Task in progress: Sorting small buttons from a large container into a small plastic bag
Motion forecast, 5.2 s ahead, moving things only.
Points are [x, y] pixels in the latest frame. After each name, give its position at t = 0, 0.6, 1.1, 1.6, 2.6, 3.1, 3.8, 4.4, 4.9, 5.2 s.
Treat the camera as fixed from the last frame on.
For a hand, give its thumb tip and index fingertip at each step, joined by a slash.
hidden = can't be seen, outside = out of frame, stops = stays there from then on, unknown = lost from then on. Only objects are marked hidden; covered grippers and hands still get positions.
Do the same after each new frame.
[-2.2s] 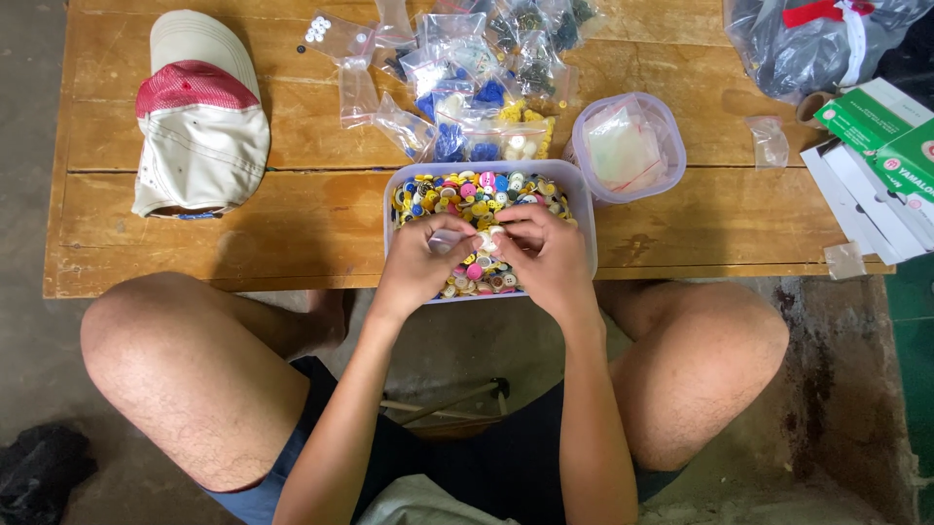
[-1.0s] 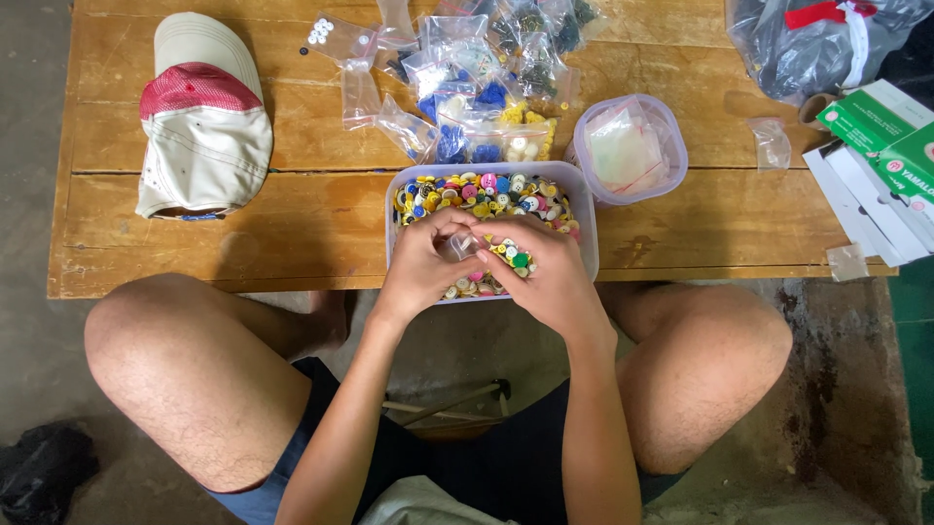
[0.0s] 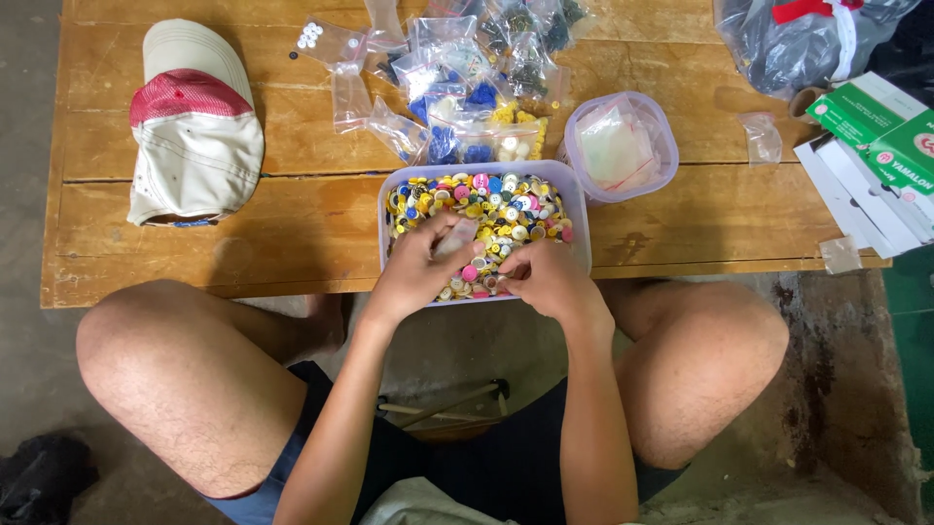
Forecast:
small clear zip bag of white buttons: [455, 239] [464, 256] [452, 236] [455, 238] [459, 248] [453, 236] [459, 251] [454, 249] [447, 255] [375, 219]
small white button: hidden [493, 255] [491, 244] [489, 252] [481, 261] [478, 256] [473, 248] [464, 246] hidden hidden
left hand: [477, 245]/[475, 223] [477, 275]/[479, 249] [473, 250]/[475, 220] [477, 249]/[480, 220] [470, 265]/[483, 233] [465, 246]/[474, 214] [479, 263]/[485, 240] [476, 259]/[482, 236] [469, 257]/[483, 239] [395, 211]/[418, 204]
right hand: [502, 285]/[498, 272] [495, 260]/[493, 252] [496, 255]/[491, 235] [491, 261]/[493, 246] [488, 261]/[485, 250] [503, 273]/[489, 253] [485, 247]/[473, 235] [472, 252]/[459, 233] [458, 248]/[446, 241] [432, 273]/[425, 272]

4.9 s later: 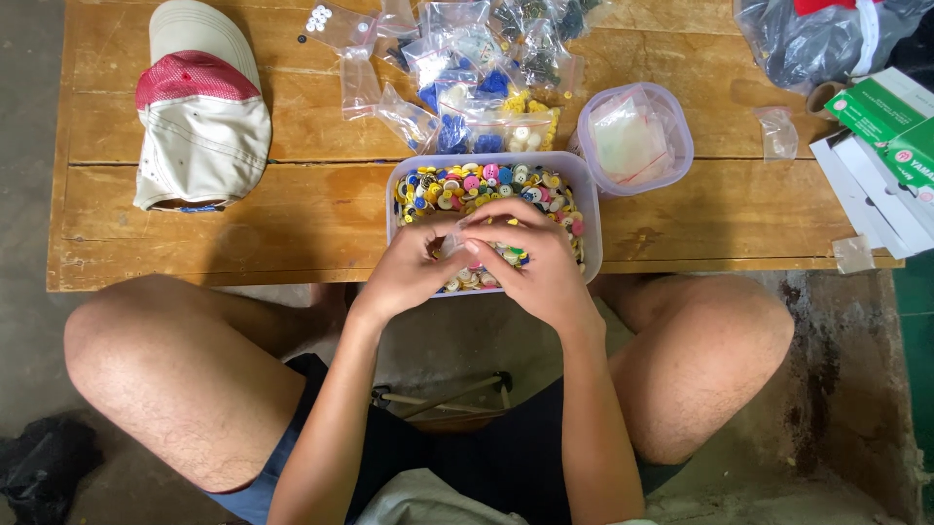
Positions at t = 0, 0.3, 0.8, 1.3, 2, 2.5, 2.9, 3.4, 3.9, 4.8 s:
small clear zip bag of white buttons: [457, 246] [385, 209] [380, 230] [400, 225] [416, 221] [411, 221] [407, 218] [421, 231] [413, 232] [444, 239]
small white button: hidden hidden hidden [443, 234] [456, 221] [457, 221] [453, 211] [459, 217] [461, 217] hidden
left hand: [479, 249]/[494, 231] [405, 201]/[429, 194] [362, 196]/[403, 185] [434, 232]/[427, 196] [453, 229]/[447, 204] [452, 228]/[442, 201] [443, 218]/[434, 195] [436, 230]/[446, 205] [445, 227]/[445, 201] [471, 250]/[469, 214]
right hand: [469, 240]/[457, 232] [441, 265]/[434, 264] [419, 285]/[428, 275] [448, 240]/[443, 221] [466, 229]/[454, 209] [471, 236]/[454, 212] [478, 224]/[462, 200] [476, 219]/[456, 197] [477, 216]/[460, 202] [478, 228]/[460, 218]

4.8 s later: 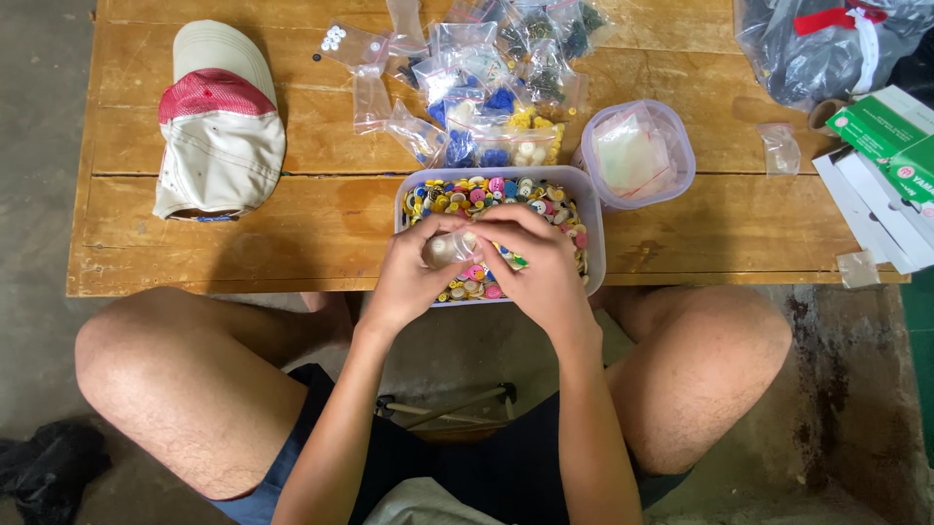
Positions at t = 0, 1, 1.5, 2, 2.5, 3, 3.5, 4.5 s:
small clear zip bag of white buttons: [450, 248] [400, 221] [407, 218] [400, 231] [413, 223] [428, 224] [432, 223] [425, 225]
left hand: [476, 259]/[475, 223] [350, 192]/[420, 184] [408, 214]/[417, 191] [405, 210]/[412, 203] [419, 205]/[426, 200] [447, 218]/[449, 203] stops
right hand: [484, 237]/[466, 227] [523, 224]/[530, 197] [511, 221]/[490, 199] [479, 223]/[476, 216] [510, 221]/[503, 222] [492, 250]/[504, 232] [489, 235]/[497, 233] [477, 251]/[475, 242]

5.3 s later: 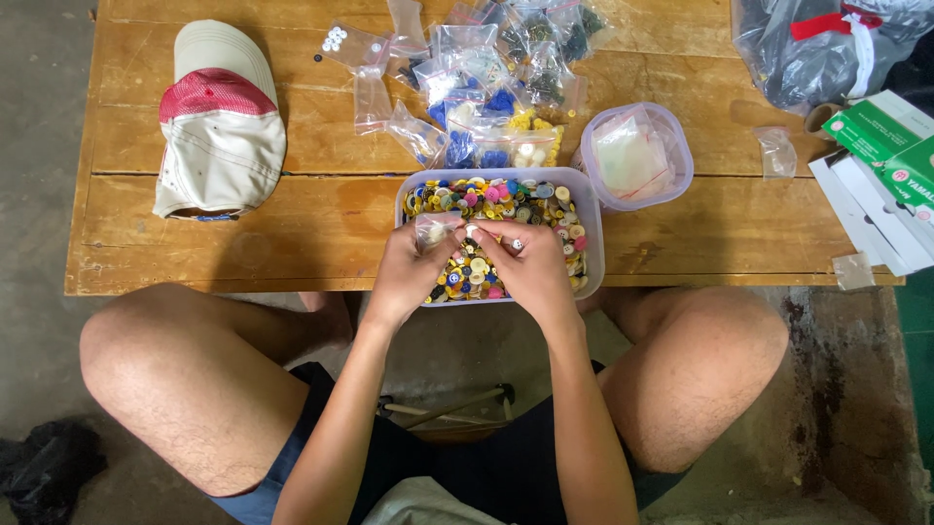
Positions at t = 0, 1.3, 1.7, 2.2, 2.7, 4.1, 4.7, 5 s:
small clear zip bag of white buttons: [435, 230] [455, 245] [454, 246] [452, 246] [429, 207] [467, 202] stops
left hand: [462, 235]/[466, 217] [492, 259]/[475, 227] [486, 254]/[471, 230] [485, 248]/[476, 229] [461, 205]/[458, 195] [478, 226]/[471, 172] [470, 231]/[474, 179] [473, 227]/[478, 183]
right hand: [480, 233]/[469, 220] [494, 253]/[464, 195] [477, 239]/[460, 218] [477, 238]/[469, 226] [520, 244]/[513, 231] [508, 213]/[514, 207] [521, 193]/[509, 189] [517, 195]/[506, 194]

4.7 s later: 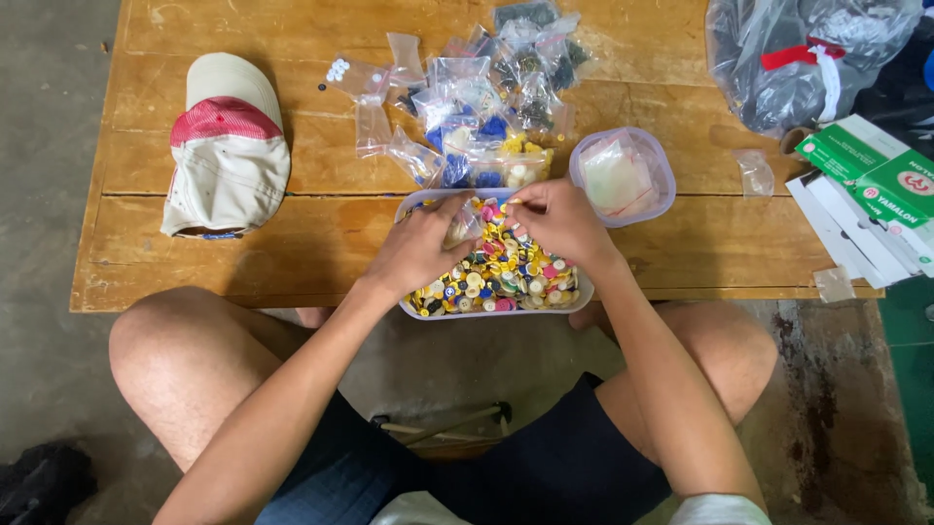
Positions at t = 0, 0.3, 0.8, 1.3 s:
small clear zip bag of white buttons: [464, 223] [467, 221] [453, 214] [439, 215]
left hand: [466, 245]/[470, 197] [470, 241]/[474, 200] [457, 232]/[463, 209] [453, 226]/[445, 224]

